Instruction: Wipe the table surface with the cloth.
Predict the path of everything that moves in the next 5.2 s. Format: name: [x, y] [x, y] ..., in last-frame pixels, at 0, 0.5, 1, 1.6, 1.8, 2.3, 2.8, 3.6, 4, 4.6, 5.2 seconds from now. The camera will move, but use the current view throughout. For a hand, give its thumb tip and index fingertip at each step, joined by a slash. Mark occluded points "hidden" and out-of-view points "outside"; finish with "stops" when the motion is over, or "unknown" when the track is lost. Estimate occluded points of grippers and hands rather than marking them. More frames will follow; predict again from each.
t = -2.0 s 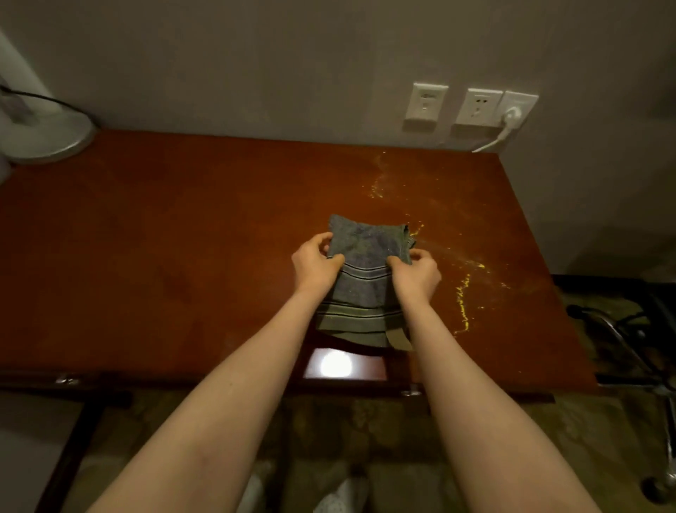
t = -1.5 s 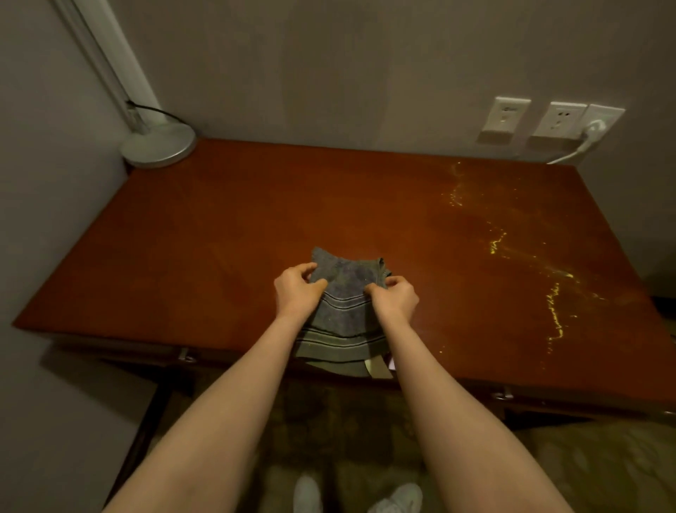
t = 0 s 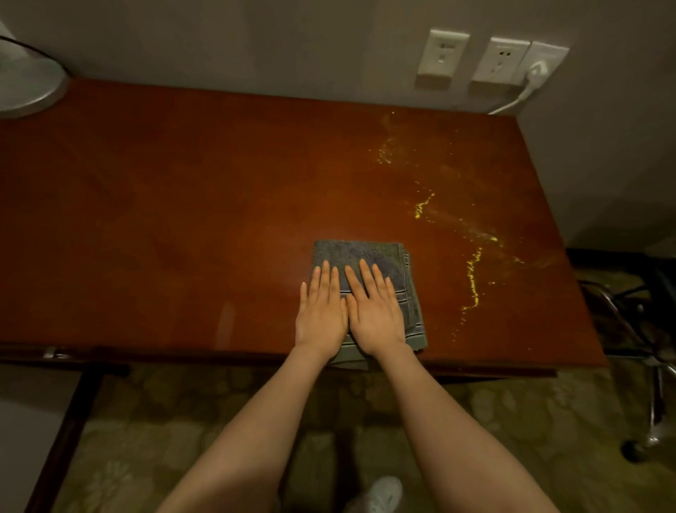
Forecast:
gray striped cloth: [365, 300] [462, 301] [472, 304] [433, 289] [396, 304] [433, 313] [534, 321] [553, 296] [560, 275] [581, 247] [587, 209]
left hand: [343, 292]/[330, 260] [439, 292]/[425, 261] [452, 296]/[435, 268] [415, 261]/[418, 247] [368, 276]/[365, 260] [423, 307]/[407, 276] [531, 314]/[506, 285] [542, 288]/[519, 258] [574, 266]/[531, 241] [579, 238]/[564, 212] [566, 211]/[541, 206]
right hand: [347, 292]/[350, 262] [445, 292]/[444, 263] [486, 290]/[528, 273] [448, 268]/[465, 257] [419, 283]/[433, 268] [463, 303]/[465, 274] [564, 301]/[560, 270] [563, 287]/[538, 261] [563, 263]/[589, 243] [592, 230]/[600, 217] [609, 186]/[608, 165]

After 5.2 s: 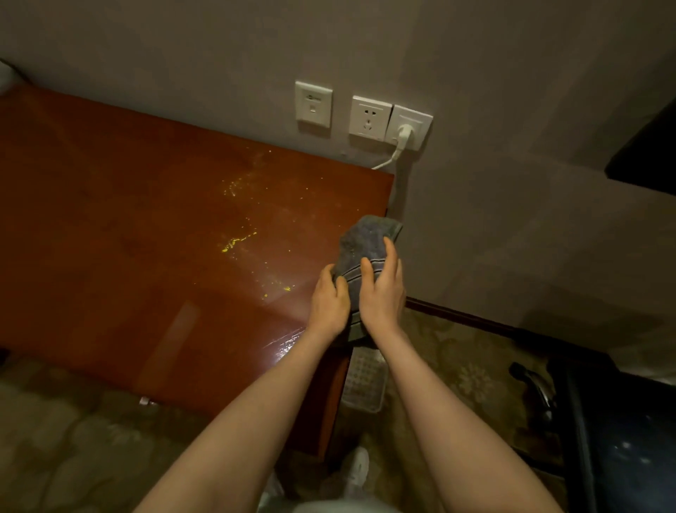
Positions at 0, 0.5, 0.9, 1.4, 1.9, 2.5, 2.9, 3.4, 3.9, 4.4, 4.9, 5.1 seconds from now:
gray striped cloth: [361, 276] [238, 264] [154, 292] [192, 266] [309, 282] [231, 289] [305, 311] [383, 310] [283, 274] [351, 271] [379, 284] [330, 274]
left hand: [341, 274]/[335, 264] [214, 252]/[205, 238] [129, 273]/[138, 259] [184, 247]/[177, 227] [290, 267]/[296, 240] [214, 280]/[216, 249] [292, 299]/[289, 267] [372, 297]/[382, 263] [269, 257]/[274, 226] [342, 253]/[347, 228] [365, 266]/[375, 246] [317, 255]/[327, 226]
right hand: [366, 255]/[384, 235] [250, 241]/[274, 219] [152, 284]/[157, 254] [203, 258]/[204, 231] [317, 277]/[323, 252] [241, 287]/[241, 254] [303, 335]/[310, 302] [374, 331]/[389, 301] [292, 272]/[292, 242] [360, 266]/[365, 243] [384, 278]/[395, 259] [335, 268]/[345, 248]

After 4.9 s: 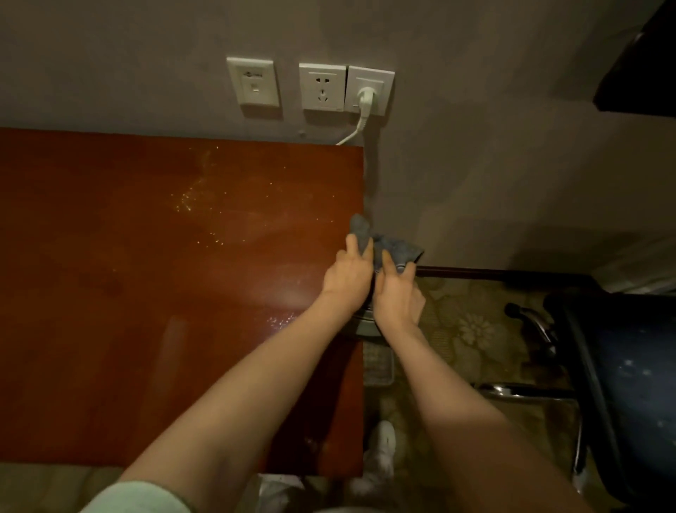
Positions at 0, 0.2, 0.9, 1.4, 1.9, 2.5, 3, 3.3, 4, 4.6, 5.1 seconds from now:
gray striped cloth: [377, 277] [322, 280] [358, 310] [377, 311] [362, 372] [397, 314] [353, 282] [404, 293] [267, 319] [166, 434] [332, 352]
left hand: [358, 262]/[364, 236] [303, 263]/[306, 227] [346, 294]/[345, 261] [357, 291]/[365, 258] [349, 395]/[348, 359] [383, 294]/[384, 278] [344, 267]/[338, 245] [399, 310]/[396, 292] [245, 308]/[229, 281] [142, 438]/[117, 401] [323, 377]/[303, 335]
right hand: [381, 269]/[388, 245] [326, 273]/[332, 247] [367, 301]/[366, 275] [388, 294]/[387, 274] [374, 367]/[377, 344] [409, 303]/[408, 286] [366, 273]/[365, 249] [411, 286]/[411, 272] [270, 302]/[263, 274] [173, 428]/[161, 390] [332, 370]/[333, 339]

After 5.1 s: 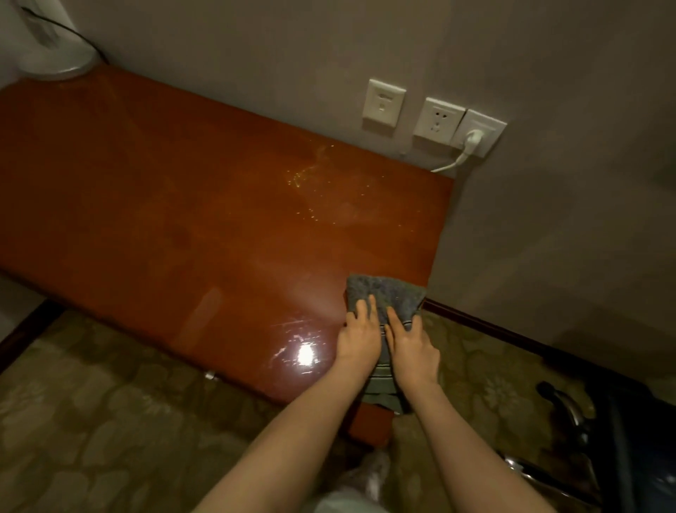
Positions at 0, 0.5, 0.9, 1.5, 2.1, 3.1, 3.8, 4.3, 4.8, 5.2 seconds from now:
gray striped cloth: [384, 337] [456, 314] [452, 303] [295, 189] [232, 190] [355, 206] [333, 220] [423, 270] [449, 278] [379, 224]
left hand: [370, 356]/[362, 316] [444, 319]/[445, 303] [447, 289]/[449, 274] [281, 175]/[281, 152] [219, 180]/[213, 158] [333, 222]/[346, 200] [317, 214]/[326, 193] [400, 283]/[413, 261] [440, 254]/[460, 230] [366, 206]/[380, 180]
right hand: [381, 352]/[388, 327] [462, 303]/[465, 285] [461, 294]/[457, 287] [300, 177]/[306, 164] [219, 199]/[234, 185] [356, 194]/[365, 192] [323, 235]/[335, 214] [416, 271]/[432, 258] [462, 264]/[471, 256] [388, 210]/[396, 200]

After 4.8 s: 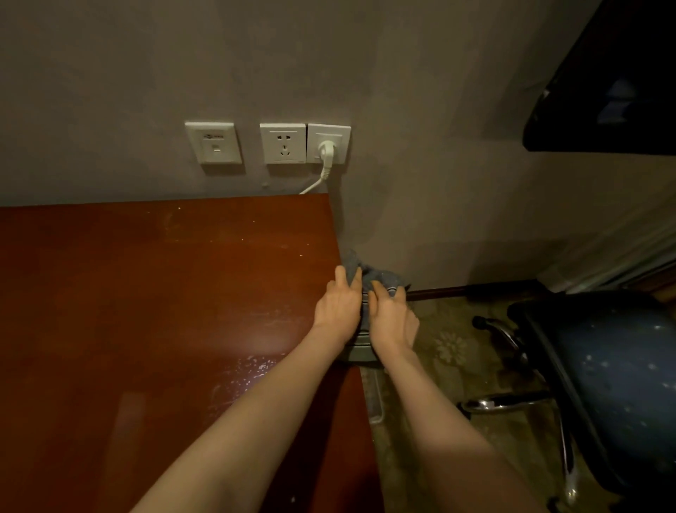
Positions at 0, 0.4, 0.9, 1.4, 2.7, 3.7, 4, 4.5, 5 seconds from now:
gray striped cloth: [368, 309] [271, 288] [120, 261] [105, 237] [261, 235] [207, 221] [271, 222] [320, 234] [349, 299]
left hand: [348, 291]/[355, 256] [246, 276]/[249, 239] [86, 250]/[75, 221] [73, 225]/[63, 200] [236, 220]/[234, 195] [185, 204]/[184, 183] [252, 204]/[252, 182] [305, 212]/[310, 188] [341, 314]/[337, 284]
right hand: [373, 290]/[377, 274] [273, 270]/[277, 252] [122, 278]/[119, 255] [107, 244]/[104, 229] [254, 241]/[256, 220] [211, 208]/[208, 189] [276, 209]/[274, 191] [326, 221]/[328, 206] [358, 284]/[359, 277]

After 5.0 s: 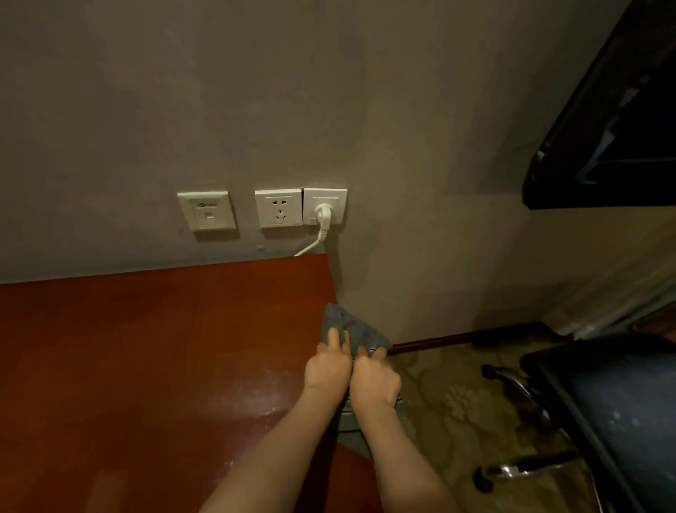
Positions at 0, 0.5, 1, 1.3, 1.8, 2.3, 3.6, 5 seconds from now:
gray striped cloth: [356, 374] [354, 392] [162, 442] [221, 452] [408, 431] [393, 396] [245, 376] [358, 403]
left hand: [348, 392]/[341, 356] [339, 373]/[344, 336] [128, 427]/[130, 386] [184, 459]/[189, 404] [388, 418]/[391, 380] [371, 379]/[368, 336] [220, 363]/[204, 333] [338, 402]/[333, 359]
right hand: [364, 357]/[365, 347] [364, 369]/[365, 348] [167, 420]/[176, 387] [228, 501]/[225, 446] [409, 413]/[408, 393] [400, 369]/[396, 351] [248, 353]/[242, 330] [371, 394]/[359, 360]

